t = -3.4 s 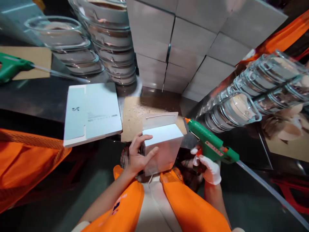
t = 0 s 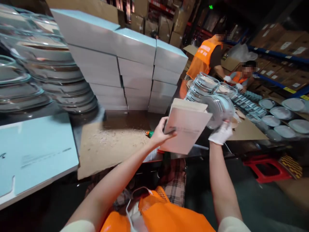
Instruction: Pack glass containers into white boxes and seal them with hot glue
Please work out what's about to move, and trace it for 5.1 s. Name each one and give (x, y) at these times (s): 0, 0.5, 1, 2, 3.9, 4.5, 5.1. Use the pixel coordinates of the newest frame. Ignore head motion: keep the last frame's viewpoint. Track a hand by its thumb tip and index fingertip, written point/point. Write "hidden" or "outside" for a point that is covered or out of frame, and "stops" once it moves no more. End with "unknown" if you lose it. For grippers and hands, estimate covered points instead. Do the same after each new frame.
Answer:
green hot glue gun: (150, 134) (150, 134) (150, 134) (162, 139) (171, 146) (159, 138) (150, 136)
white cardboard box: (185, 128) (143, 153) (137, 153) (112, 160) (133, 167) (130, 166) (129, 172)
lidded glass container: (219, 112) (181, 136) (128, 157) hidden hidden hidden hidden
left hand: (176, 132)/(171, 119) (137, 183)/(132, 138) (114, 179)/(119, 154) (101, 180)/(94, 172) (128, 163)/(125, 158) (119, 161)/(117, 157) (119, 161)/(117, 155)
right hand: (213, 113)/(212, 111) (186, 119)/(181, 121) (164, 148)/(165, 131) (163, 147)/(166, 148) (167, 156)/(166, 156) (163, 138)/(165, 143) (145, 160)/(136, 152)

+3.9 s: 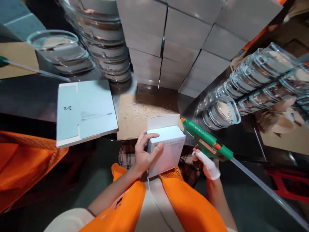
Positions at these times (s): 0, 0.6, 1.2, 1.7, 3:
green hot glue gun: (205, 139) (189, 127) (189, 124) (189, 124) (187, 126)
white cardboard box: (164, 148) (162, 147) (164, 154) (157, 144) hidden
left hand: (160, 143)/(158, 138) (154, 140)/(151, 135) (155, 140)/(153, 134) (142, 119)/(141, 120) (192, 149)/(191, 139)
right hand: (197, 148)/(194, 146) (193, 127)/(194, 133) (182, 148)/(171, 136) (168, 156)/(175, 140) (208, 99)/(206, 96)

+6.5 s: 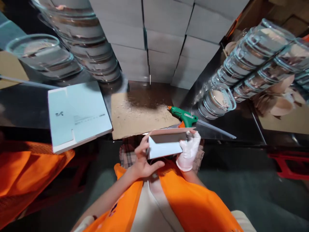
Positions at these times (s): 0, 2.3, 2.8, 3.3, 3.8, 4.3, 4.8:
green hot glue gun: (184, 117) hidden (198, 118) (183, 119) (179, 115) stops
white cardboard box: (168, 143) (153, 136) (152, 138) (154, 140) (155, 147) (149, 145) (160, 133)
left hand: (162, 159)/(157, 142) (155, 140)/(149, 133) (146, 137)/(141, 130) (147, 138)/(143, 131) (147, 140)/(136, 124) (136, 135)/(132, 132) (158, 149)/(148, 122)

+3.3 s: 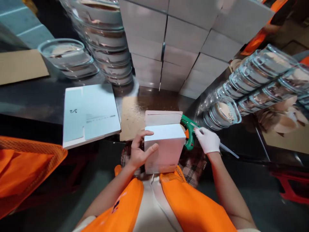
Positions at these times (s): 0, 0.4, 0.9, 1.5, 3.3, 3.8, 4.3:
white cardboard box: (164, 146) (165, 153) (158, 150) (169, 140) (184, 128) (179, 141) (169, 138)
lidded glass container: (227, 111) (227, 111) (227, 111) (227, 111) hidden (227, 148) (171, 139)
left hand: (156, 143)/(152, 135) (156, 145)/(146, 128) (147, 140)/(142, 136) (166, 155)/(162, 128) (178, 142)/(172, 110) (164, 167)/(160, 126) unknown
right hand: (191, 129)/(194, 134) (189, 141)/(176, 132) (183, 149)/(181, 129) (190, 161)/(185, 162) unknown

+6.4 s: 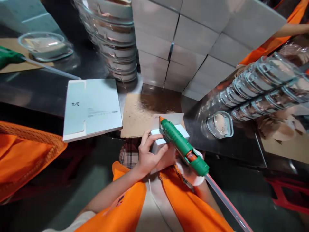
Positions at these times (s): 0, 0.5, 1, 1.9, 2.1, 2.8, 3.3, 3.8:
green hot glue gun: hidden (200, 138) (199, 135) (196, 131) stops
white cardboard box: (165, 147) (165, 146) (163, 149) (165, 153) (168, 152) outside outside hidden
white cardboard box: (93, 108) (93, 108) (93, 108) (93, 108) (93, 108) (93, 108) (93, 108) (76, 101)
left hand: (164, 143)/(162, 138) (162, 144)/(159, 138) (155, 141)/(152, 136) (161, 143)/(158, 141) (161, 140)/(159, 140) (114, 102)/(96, 85) (80, 101)/(57, 107) (55, 100)/(48, 99)

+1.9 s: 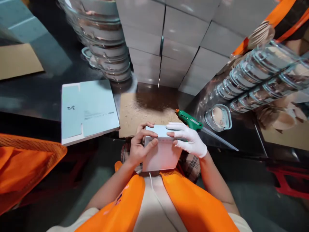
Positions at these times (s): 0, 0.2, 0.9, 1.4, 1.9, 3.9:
white cardboard box: (162, 149) (164, 148) outside outside hidden hidden
white cardboard box: (90, 110) (90, 110) (90, 110) (90, 110) (68, 103) (169, 147)
left hand: (158, 139)/(155, 138) (156, 136)/(155, 136) (105, 101)/(87, 86) (74, 104)/(53, 111) (47, 104)/(41, 104) (157, 162)/(150, 141)
right hand: (174, 144)/(168, 136) (178, 136)/(177, 130) (220, 68)/(252, 46) outside (181, 78)/(188, 35) (184, 146)/(189, 135)

